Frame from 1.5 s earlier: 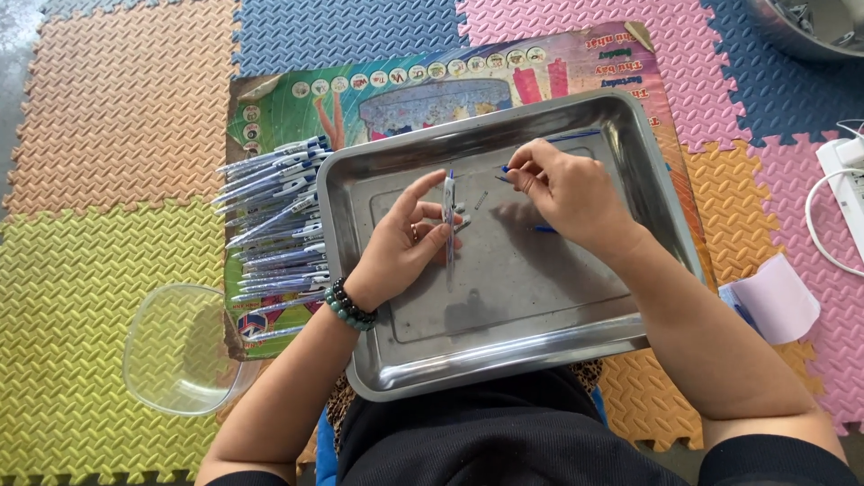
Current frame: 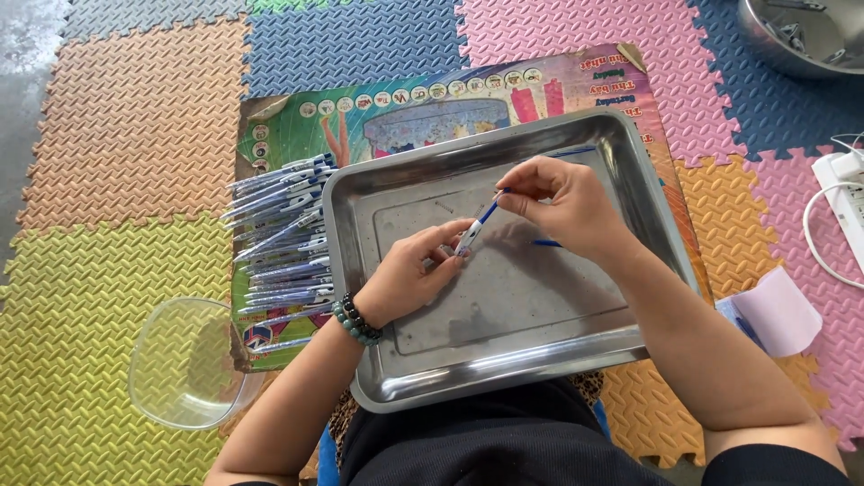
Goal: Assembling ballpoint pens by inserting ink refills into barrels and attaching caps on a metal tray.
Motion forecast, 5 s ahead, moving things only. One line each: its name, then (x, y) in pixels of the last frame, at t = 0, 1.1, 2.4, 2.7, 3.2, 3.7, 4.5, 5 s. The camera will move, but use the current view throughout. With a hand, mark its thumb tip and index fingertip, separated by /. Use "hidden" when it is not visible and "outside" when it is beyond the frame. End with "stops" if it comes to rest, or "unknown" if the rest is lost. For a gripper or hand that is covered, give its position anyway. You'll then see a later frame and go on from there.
clear pen barrel with white clip: hidden hidden (440, 237) (446, 219) (469, 216) (461, 207) (457, 203) (474, 218)
blue ink refill: hidden hidden hidden hidden hidden (511, 196) (495, 185) (516, 186)
left hand: (459, 263)/(471, 219) (453, 248)/(460, 226) (411, 253)/(415, 241) (422, 244)/(430, 229) (446, 244)/(454, 222) (441, 243)/(447, 219) (437, 240)/(443, 216) (444, 246)/(457, 222)
right hand: (502, 205)/(501, 190) (492, 205)/(492, 211) (494, 214)/(495, 206) (507, 186)/(506, 181) (500, 197)/(499, 189) (516, 189)/(514, 184) (517, 181)/(517, 179) (504, 190)/(507, 184)

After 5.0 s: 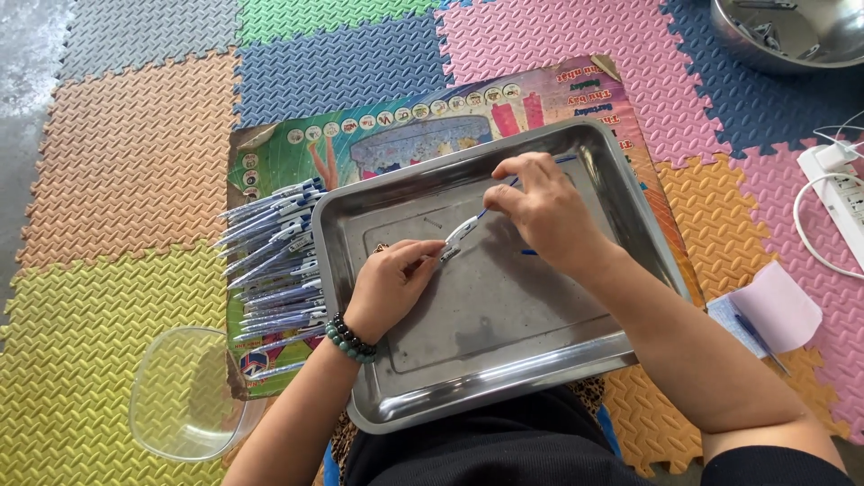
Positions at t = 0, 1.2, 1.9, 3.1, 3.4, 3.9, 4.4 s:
blue pen plunger cap: hidden (480, 214) (487, 195) (483, 209) hidden hidden hidden
right hand: (486, 205)/(489, 198) (486, 211)/(490, 208) (501, 180)/(500, 176) (485, 201)/(488, 214) (484, 203)/(490, 219) (483, 199)/(487, 225) (485, 197)/(499, 232)

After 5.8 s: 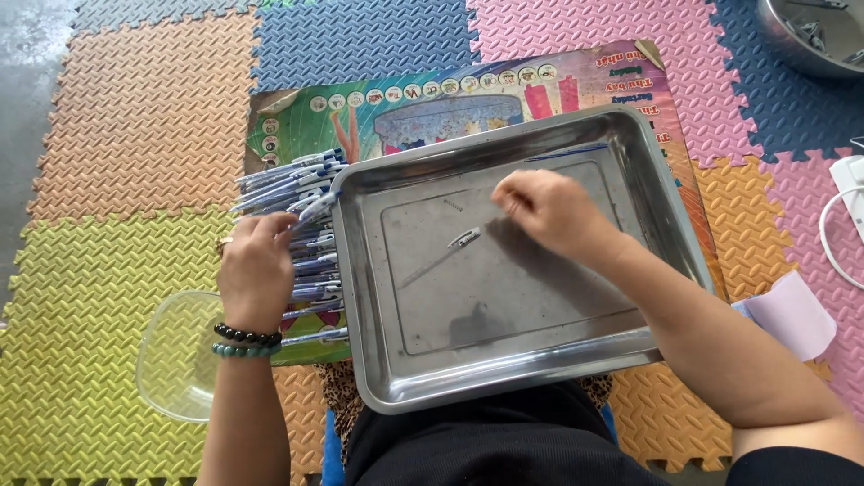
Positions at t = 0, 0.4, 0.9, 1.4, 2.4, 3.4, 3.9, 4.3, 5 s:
clear pen barrel with white clip: (311, 213) (290, 219) hidden hidden hidden hidden hidden hidden hidden
clear pen barrel with white clip: (448, 251) (448, 251) (448, 251) (496, 232) (490, 236) (487, 227) (487, 225) (487, 234) (487, 238)
blue pen plunger cap: (571, 241) (571, 241) (571, 241) (571, 241) (571, 241) (571, 241) (571, 241) (571, 241) (564, 215)
blue ink refill: (567, 153) (567, 153) (567, 153) (567, 153) (567, 153) (588, 178) (551, 193) (546, 206) hidden
small metal spring: (452, 204) (468, 207) (489, 211) (513, 216) hidden hidden hidden hidden hidden
left hand: (286, 234)/(294, 222) (259, 246)/(268, 235) (421, 251)/(429, 236) (472, 265)/(481, 235) (472, 263)/(479, 229) (472, 260)/(472, 223) (472, 260)/(472, 225) stops
right hand: (500, 196)/(502, 201) (445, 210)/(456, 206) (510, 212)/(510, 206) (520, 220)/(518, 211) (560, 235)/(557, 219) (613, 169)/(621, 167) (569, 189)/(573, 187) (563, 196)/(565, 191) (568, 230)/(566, 211)

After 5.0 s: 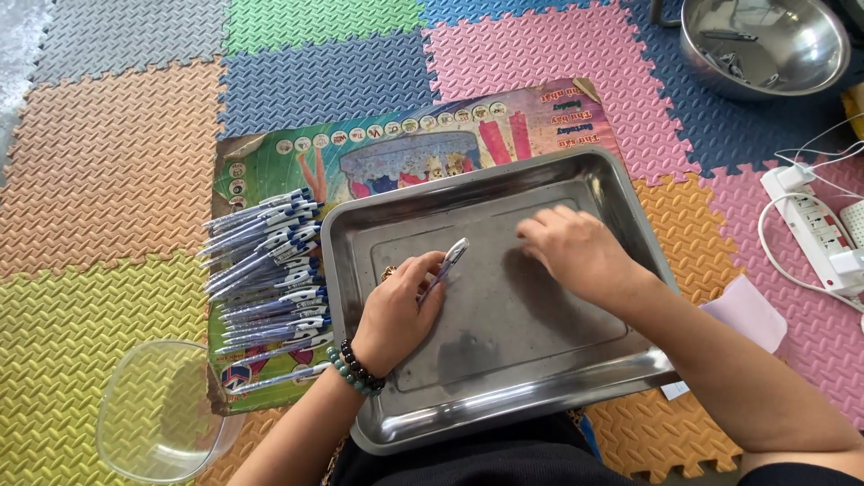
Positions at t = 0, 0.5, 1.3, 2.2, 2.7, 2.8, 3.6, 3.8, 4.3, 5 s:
blue pen plunger cap: (521, 235) (510, 225) (475, 227) (484, 229) (481, 242) (482, 244) hidden hidden hidden hidden
left hand: (441, 288)/(443, 251) (442, 285)/(440, 249) (441, 281)/(441, 243) (437, 270)/(442, 247) (438, 272)/(441, 253) (438, 273)/(441, 254) (265, 277)/(265, 265) (298, 323)/(262, 260) (262, 361)/(246, 374) (253, 315)/(275, 311)
right hand: (528, 249)/(525, 231) (516, 235)/(517, 225) (483, 224)/(481, 221) (493, 228)/(493, 222) (490, 242)/(492, 247) (489, 244)/(493, 250) (527, 242)/(512, 220) (534, 239)/(522, 218) (264, 240)/(250, 193) (213, 308)/(267, 272)

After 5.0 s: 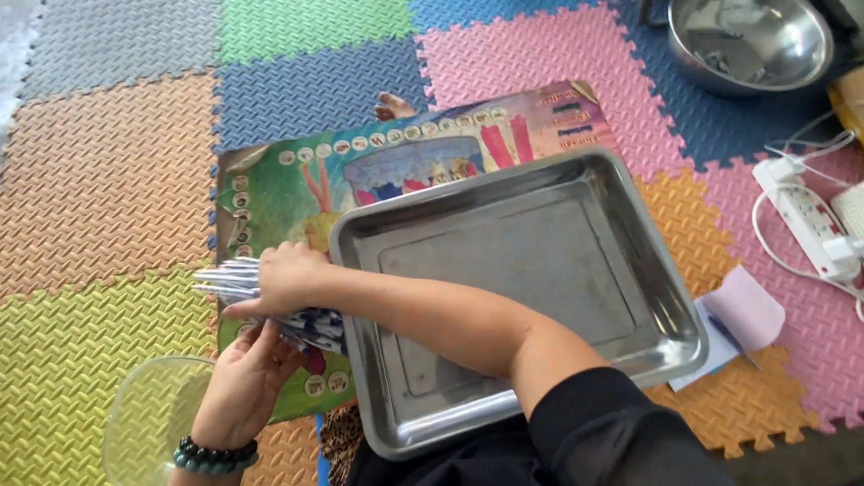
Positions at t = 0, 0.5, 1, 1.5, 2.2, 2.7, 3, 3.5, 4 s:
steel tray: (513, 297) (513, 297) (513, 297) (513, 297) (525, 300) (700, 114) outside (851, 46) hidden
bunch of assembled pens: (277, 300) (268, 306) (251, 286) (474, 277) outside stops
left hand: (267, 322)/(288, 317) (265, 310)/(293, 310) (252, 298)/(259, 280) (465, 287)/(439, 250) (370, 284)/(367, 269) (498, 165)/(502, 133) (546, 153)/(547, 111) (619, 133)/(612, 96) (612, 146)/(601, 109)
right hand: (226, 316)/(277, 278) (240, 314)/(282, 291) (226, 303)/(255, 276) (447, 275)/(461, 259) (649, 286)/(640, 293) (789, 201)/(779, 195) (863, 41)/(861, 38) outside unknown

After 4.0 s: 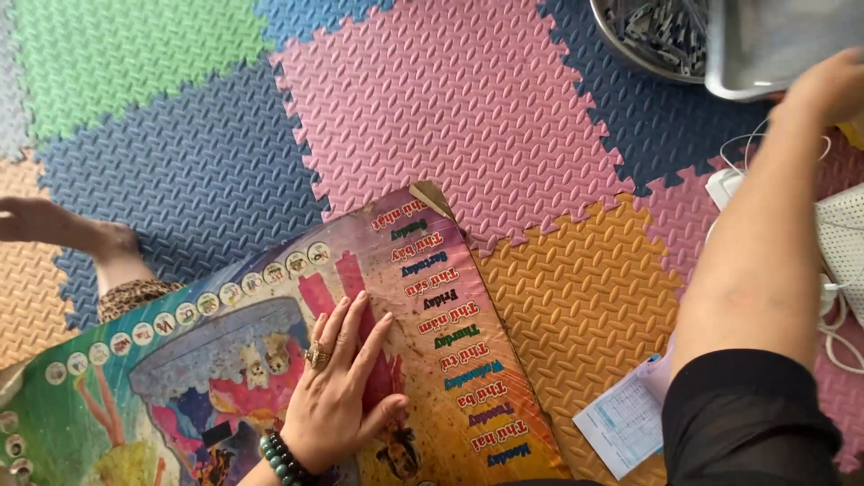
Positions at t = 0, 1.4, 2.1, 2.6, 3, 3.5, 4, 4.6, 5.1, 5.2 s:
steel tray of pen parts: hidden hidden hidden (637, 20) (476, 133) outside outside (403, 390) outside outside
left hand: (411, 396)/(388, 316) (389, 442)/(363, 361) (387, 441)/(361, 361) (381, 447)/(352, 370) outside/(217, 470) outside outside outside outside outside

